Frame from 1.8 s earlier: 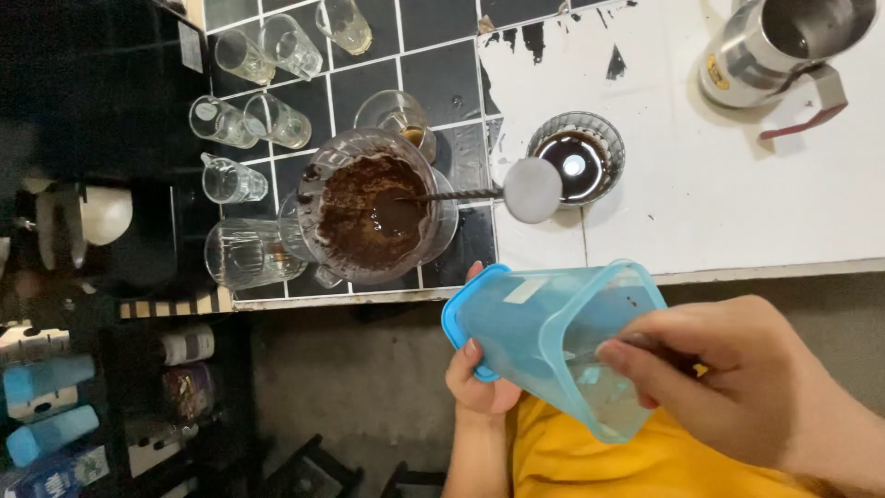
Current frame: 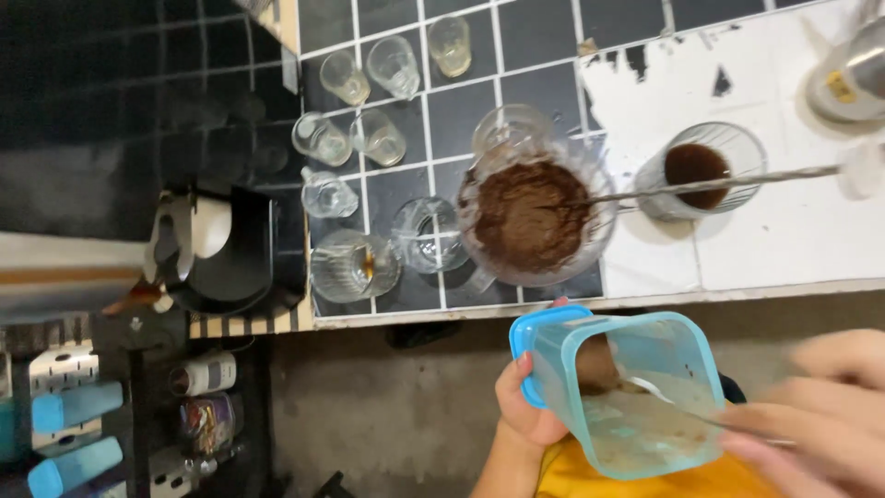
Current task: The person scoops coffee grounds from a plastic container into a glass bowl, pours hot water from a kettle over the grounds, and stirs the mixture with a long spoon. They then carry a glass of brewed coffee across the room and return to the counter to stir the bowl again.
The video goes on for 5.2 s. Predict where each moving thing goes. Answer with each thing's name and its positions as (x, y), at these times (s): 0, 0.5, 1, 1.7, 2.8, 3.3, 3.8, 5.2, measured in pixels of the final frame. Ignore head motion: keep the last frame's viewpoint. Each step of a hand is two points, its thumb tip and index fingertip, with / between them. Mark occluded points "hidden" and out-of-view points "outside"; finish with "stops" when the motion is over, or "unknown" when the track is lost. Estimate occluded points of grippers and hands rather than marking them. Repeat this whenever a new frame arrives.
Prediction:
translucent blue plastic container: (629, 390) hidden hidden hidden outside hidden hidden hidden
blue plastic lid: (532, 346) (767, 299) outside outside hidden hidden hidden hidden
steel gooseneck kettle: (852, 75) (852, 75) (852, 75) (852, 75) (882, 99) (846, 84) (629, 21) (555, 56)
left hand: (527, 352)/(567, 302) (792, 341)/(751, 237) outside outside (755, 390)/(741, 368) (665, 389)/(656, 371) (602, 400)/(594, 382) (535, 452)/(532, 436)

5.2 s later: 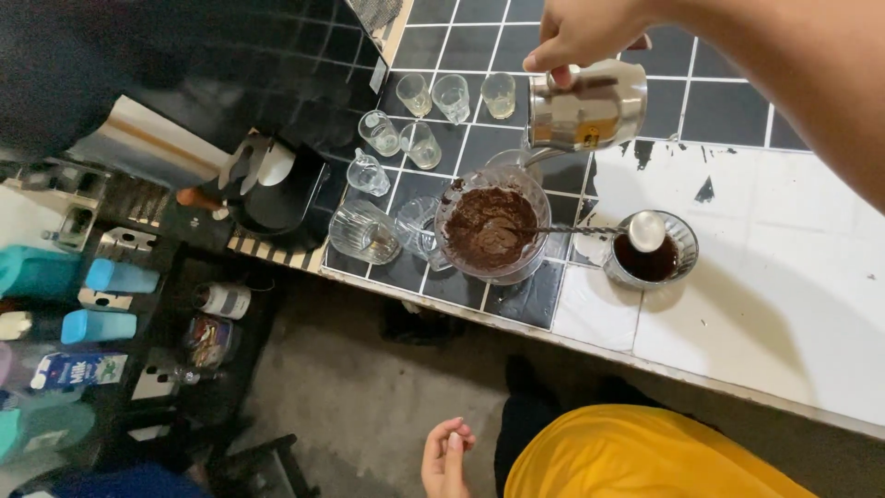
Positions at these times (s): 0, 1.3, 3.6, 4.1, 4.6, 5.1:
steel gooseneck kettle: (586, 108) (562, 105) (378, 301) (70, 253) (71, 201) (49, 179)
left hand: (454, 435)/(457, 422) (442, 443)/(447, 433) (102, 409)/(113, 395) outside outside outside
right hand: (536, 64)/(571, 80) (495, 82)/(538, 93) (428, 279)/(437, 287) (154, 242)/(165, 253) (147, 215)/(160, 219) (132, 209)/(143, 210)

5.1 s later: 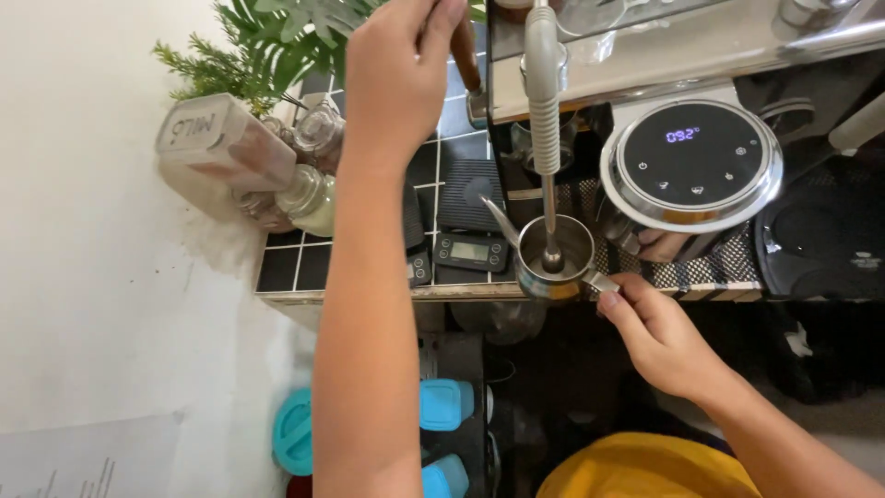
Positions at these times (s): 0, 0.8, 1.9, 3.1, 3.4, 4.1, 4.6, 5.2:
steel gooseneck kettle: (555, 257) (551, 247) (552, 259) (546, 266) (556, 265) (561, 263) (562, 273) (560, 276)
wooden steam lever: (465, 58) (477, 74) (476, 89) (469, 94) (471, 102) stops
steam wand with grey sleeve: (545, 125) (545, 125) (545, 125) (545, 125) (556, 109) (553, 118) (561, 128) (552, 129)
left hand: (456, 0)/(448, 5) (468, 66)/(464, 46) (465, 83)/(462, 58) (468, 79)/(460, 57) (583, 67)/(540, 69) (574, 124)/(542, 148) (581, 133)/(543, 155) (573, 137)/(539, 157)
right hand: (607, 300)/(595, 295) (601, 294)/(591, 285) (600, 309)/(594, 300) (596, 313)/(588, 308) (600, 313)/(591, 309) (596, 309)/(589, 306) (592, 314)/(585, 308) (594, 318)/(588, 314)

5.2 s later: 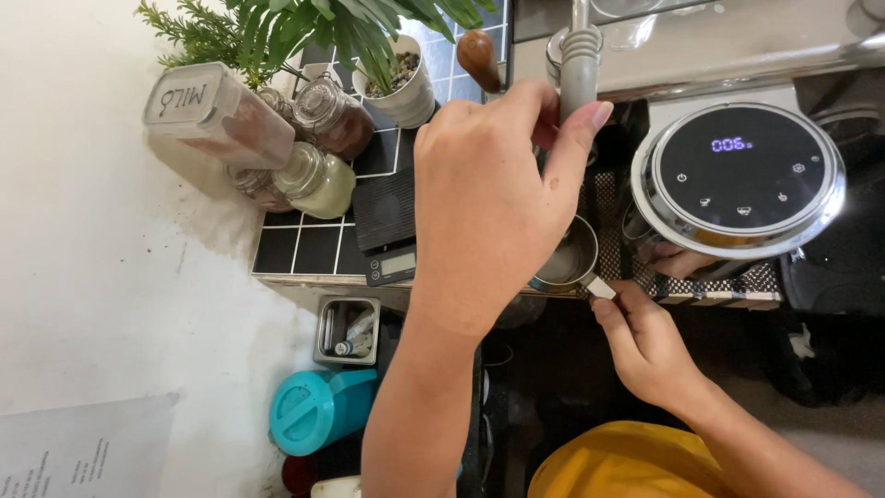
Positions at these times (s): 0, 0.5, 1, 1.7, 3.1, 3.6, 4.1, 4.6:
steel gooseneck kettle: (568, 256) (566, 257) (562, 260) (569, 258) (564, 255) (572, 254) (572, 266) (561, 296)
wooden steam lever: (478, 58) (478, 58) (478, 58) (478, 58) (502, 36) (508, 27) (516, 13) (516, 13)
steam wand with grey sleeve: (578, 94) (571, 98) (572, 99) (583, 98) (586, 125) (586, 125) (599, 126) (601, 120)
left hand: (606, 111)/(559, 133) (598, 116)/(555, 138) (600, 120)/(553, 140) (616, 118)/(566, 136) outside outside/(507, 16) (618, 120)/(586, 122) (622, 99)/(594, 101)
right hand: (601, 305)/(595, 298) (600, 306)/(594, 297) (597, 306)/(589, 300) (605, 306)/(595, 298) (609, 308)/(599, 298) (612, 309)/(603, 298) (611, 313)/(607, 299) (608, 331)/(604, 327)

